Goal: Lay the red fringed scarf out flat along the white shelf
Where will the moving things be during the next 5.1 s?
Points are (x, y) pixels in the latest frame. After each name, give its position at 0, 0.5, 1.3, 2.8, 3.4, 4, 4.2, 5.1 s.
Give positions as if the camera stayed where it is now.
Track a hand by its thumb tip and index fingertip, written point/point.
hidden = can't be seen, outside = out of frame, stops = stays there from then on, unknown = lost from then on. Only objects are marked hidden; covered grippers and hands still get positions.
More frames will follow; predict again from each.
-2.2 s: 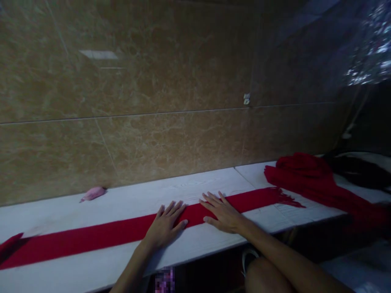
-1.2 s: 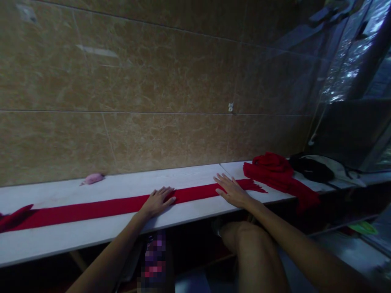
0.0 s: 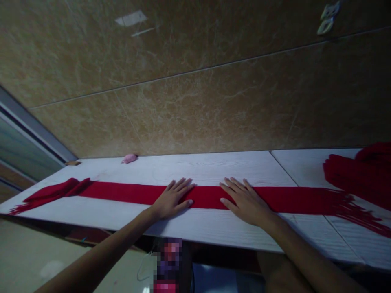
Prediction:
left hand: (192, 201)/(195, 185) (197, 168)/(201, 162) (195, 164)/(188, 172) (194, 168)/(188, 172) stops
right hand: (220, 199)/(218, 185) (192, 187)/(195, 175) (189, 184)/(198, 193) (181, 187)/(189, 198) (184, 192)/(192, 201) (185, 194)/(193, 202) (181, 190)/(189, 200) (187, 190)/(195, 198)

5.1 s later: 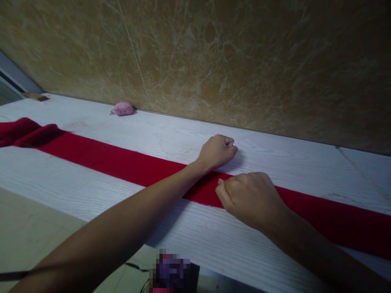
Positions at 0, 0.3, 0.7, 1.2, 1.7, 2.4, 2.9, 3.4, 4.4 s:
right hand: (221, 183)/(229, 197) (219, 187)/(226, 200) (218, 184)/(225, 198) (217, 186)/(224, 200) (218, 178)/(224, 195) (214, 185)/(222, 200) (213, 185)/(223, 202) (213, 184)/(223, 202) (220, 185)/(226, 198)

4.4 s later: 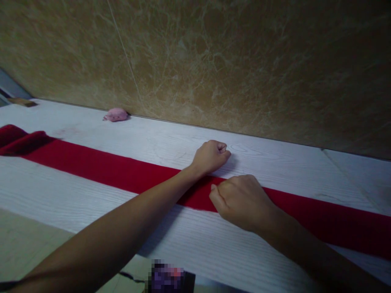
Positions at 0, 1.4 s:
left hand: (224, 154)/(216, 157) (243, 153)/(220, 155)
right hand: (214, 190)/(219, 202) (239, 164)/(255, 190)

